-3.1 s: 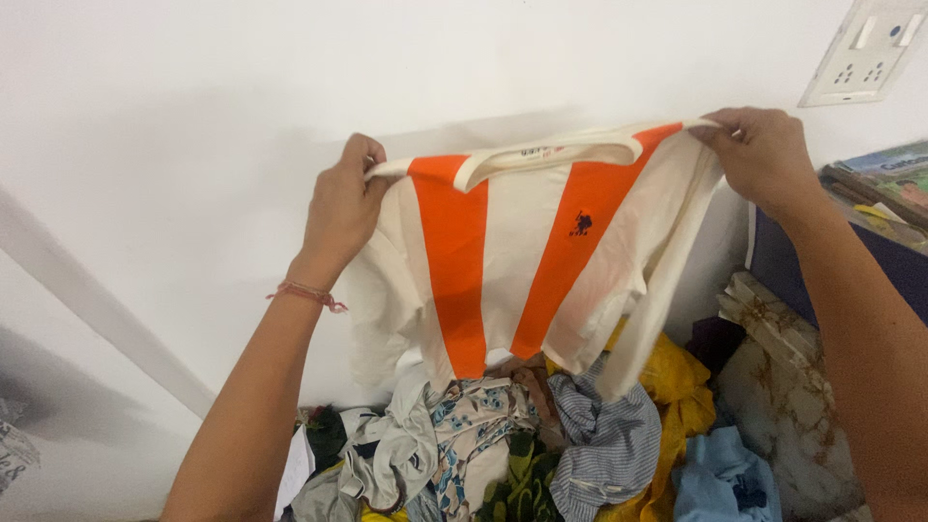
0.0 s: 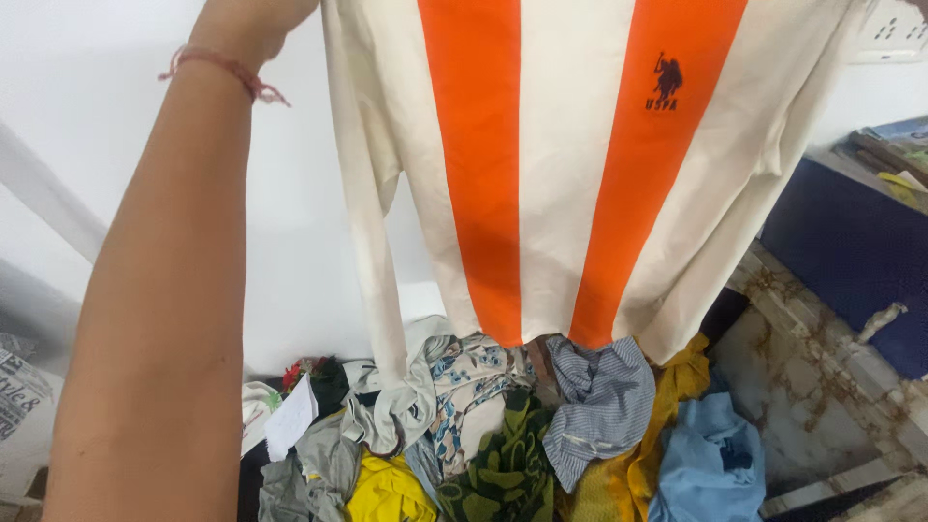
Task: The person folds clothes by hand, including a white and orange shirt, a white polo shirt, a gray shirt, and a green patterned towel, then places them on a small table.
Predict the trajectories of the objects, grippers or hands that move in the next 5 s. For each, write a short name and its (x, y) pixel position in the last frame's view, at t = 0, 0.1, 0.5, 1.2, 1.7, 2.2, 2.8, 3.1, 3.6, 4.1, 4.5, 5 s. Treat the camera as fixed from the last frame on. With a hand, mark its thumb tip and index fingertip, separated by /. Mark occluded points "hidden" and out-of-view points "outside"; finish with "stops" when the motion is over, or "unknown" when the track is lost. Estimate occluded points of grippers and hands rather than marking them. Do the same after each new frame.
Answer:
white and orange striped shirt: (573, 152) (564, 157) (550, 170) (551, 184) (559, 161) (556, 230) (530, 238) (544, 249) (615, 301) (625, 258) (637, 282) (653, 288)
left hand: outside/(292, 21) outside/(310, 26) outside outside outside (421, 56)/(421, 83) (579, 102)/(578, 108) (569, 113)/(582, 102) (557, 187)/(562, 126) (514, 262)/(563, 245) (546, 318)/(560, 273) (548, 334)/(533, 337)

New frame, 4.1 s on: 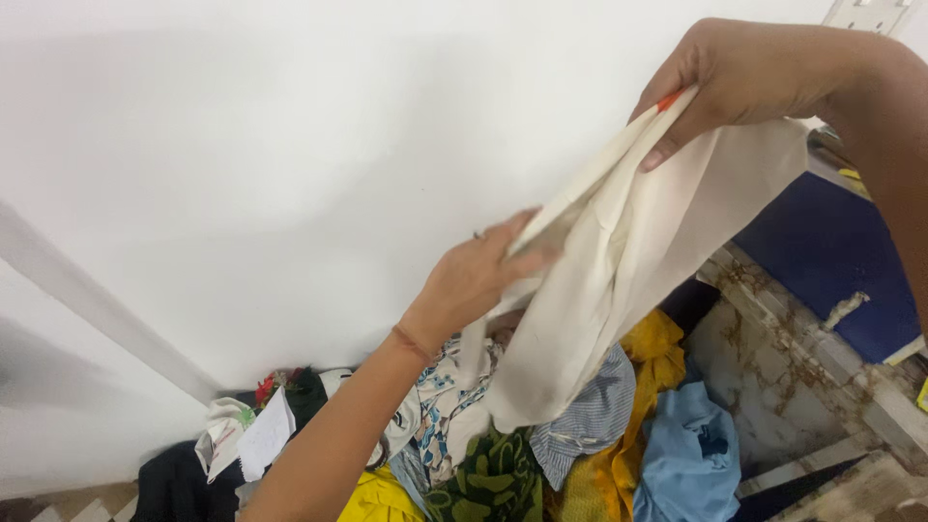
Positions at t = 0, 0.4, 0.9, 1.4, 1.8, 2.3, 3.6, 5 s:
white and orange striped shirt: (616, 254) (628, 278) (642, 283) (621, 287) (589, 335) (600, 299) (564, 423) outside
left hand: (502, 260)/(553, 242) (535, 316)/(548, 269) (537, 331)/(522, 334) (465, 286)/(470, 280) (492, 296)/(488, 294) (527, 332)/(566, 352) (512, 398)/(523, 367) outside
right hand: (654, 168)/(639, 141) (649, 178)/(641, 146) (671, 177)/(666, 148) (678, 221)/(674, 196) (607, 266)/(574, 258) (604, 130)/(612, 101) (629, 399)/(633, 330) outside

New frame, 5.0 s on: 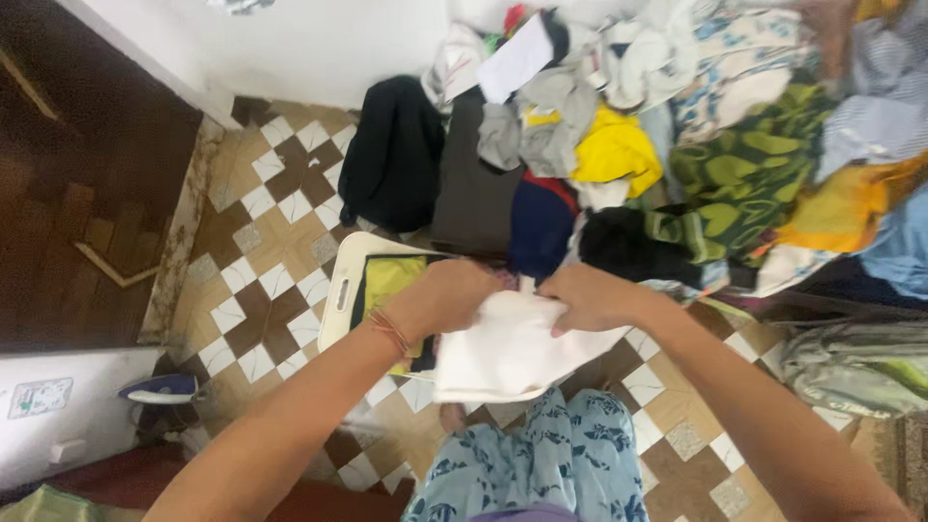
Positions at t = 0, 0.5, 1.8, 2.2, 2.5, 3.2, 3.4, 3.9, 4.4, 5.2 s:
white and orange striped shirt: (508, 348) (403, 276) (366, 317) stops
white polo shirt with navy trim: (645, 51) (645, 51) (645, 51) (645, 51) (645, 51) (634, 83) (626, 75) outside outside outside
left hand: (473, 310)/(488, 294) (364, 312)/(379, 299) (715, 313)/(674, 250) (758, 251)/(736, 210) (672, 181)/(659, 158) (624, 104)/(595, 78) (621, 86)/(604, 79) outside (845, 140)/(811, 84) outside
right hand: (555, 332)/(549, 303) (431, 319)/(420, 308) (761, 309)/(820, 252) outside outside (845, 143)/(866, 118) (833, 152)/(856, 123) (885, 89)/(876, 75) outside outside

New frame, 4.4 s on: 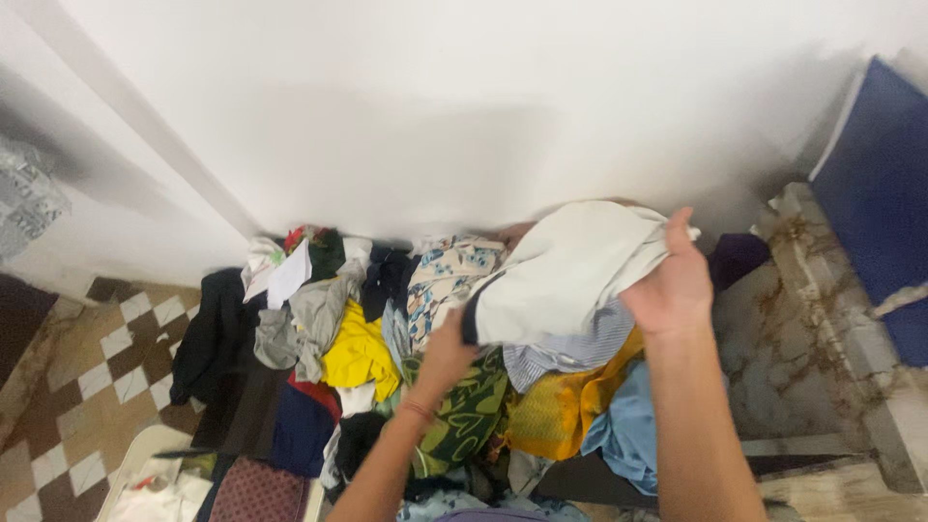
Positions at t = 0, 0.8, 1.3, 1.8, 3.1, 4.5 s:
white polo shirt with navy trim: (573, 276) (528, 224) (517, 233) (439, 176) (462, 240) (494, 233)
left hand: (486, 343)/(462, 299) (482, 156)/(502, 131) (441, 102)/(433, 155) outside (469, 162)/(481, 159) (431, 86)/(463, 119)
right hand: (681, 211)/(626, 202) (584, 218)/(591, 199) (619, 136)/(633, 135) (591, 81)/(588, 71) (487, 113)/(502, 99) (670, 119)/(723, 73)

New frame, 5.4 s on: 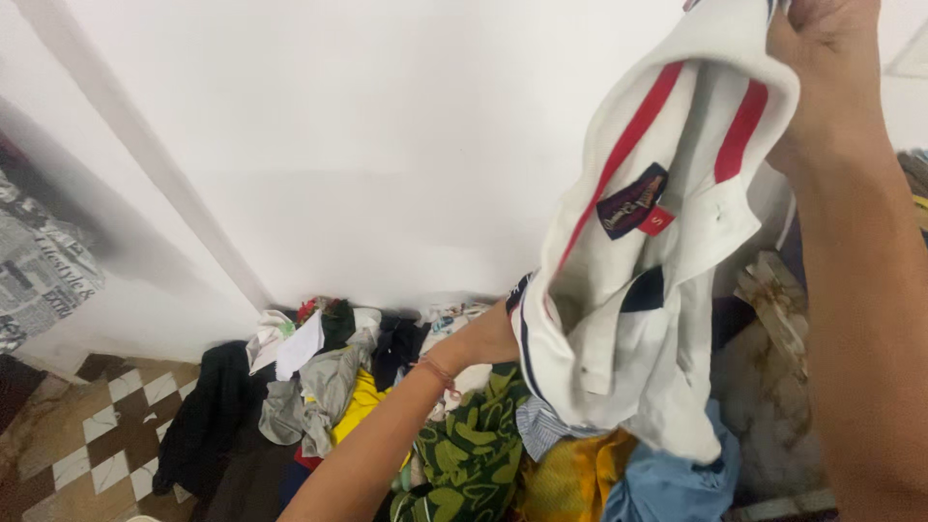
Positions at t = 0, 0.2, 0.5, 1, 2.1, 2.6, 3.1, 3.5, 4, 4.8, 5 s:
white polo shirt with navy trim: (652, 276) (656, 275) (693, 306) (523, 403) (522, 399) (514, 418) (496, 372) (496, 382) (500, 404) stops
left hand: (548, 343)/(550, 278) (493, 300)/(503, 280) (439, 280)/(465, 278) (451, 314)/(449, 324) (384, 366)/(377, 371) (452, 369)/(442, 376) (450, 309)/(438, 301) (482, 344)/(485, 337) (492, 360)/(492, 358) stops
right hand: (738, 13)/(717, 17) (826, 49)/(796, 60) (875, 83)/(865, 82) (527, 301)/(533, 295) (474, 389)/(468, 393) (512, 349)/(524, 341) (531, 305)/(536, 312) (494, 349)/(508, 347) (500, 369)/(503, 371) (493, 370)/(500, 374) (500, 364)/(497, 372)

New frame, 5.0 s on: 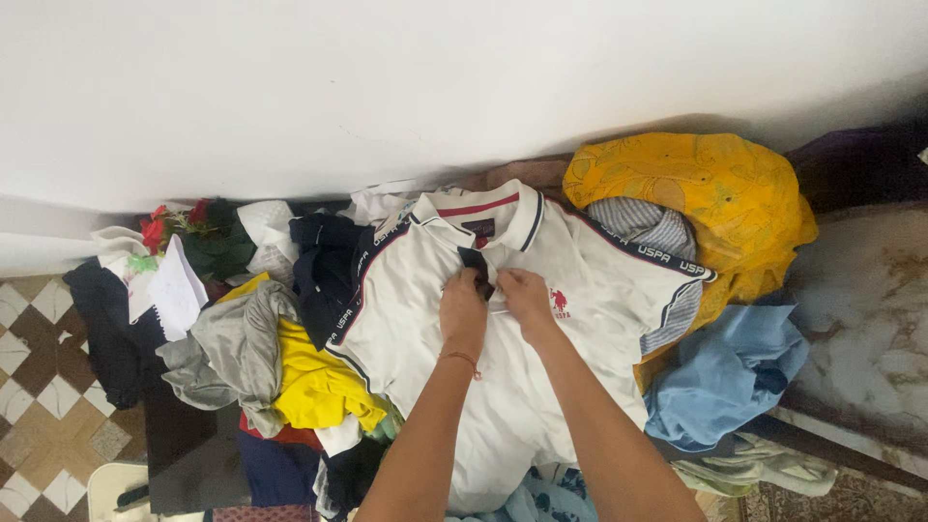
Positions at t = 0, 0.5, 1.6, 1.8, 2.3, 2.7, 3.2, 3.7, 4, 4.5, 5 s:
white polo shirt with navy trim: (500, 345) (497, 346) (497, 351) (497, 353) (494, 352) (536, 356) (521, 410) outside outside outside outside
left hand: (482, 286)/(477, 277) (474, 281)/(478, 276) (455, 249)/(457, 253) (465, 262)/(460, 253) (405, 260)/(376, 240) (499, 341)/(499, 319) (461, 332)/(474, 274) (542, 423)/(566, 383) unknown
right hand: (498, 277)/(494, 283) (483, 281)/(494, 274) (497, 267)/(490, 273) (481, 251)/(484, 264) (511, 252)/(519, 253) (470, 272)/(525, 241) (510, 415)/(503, 364) outside outside unknown

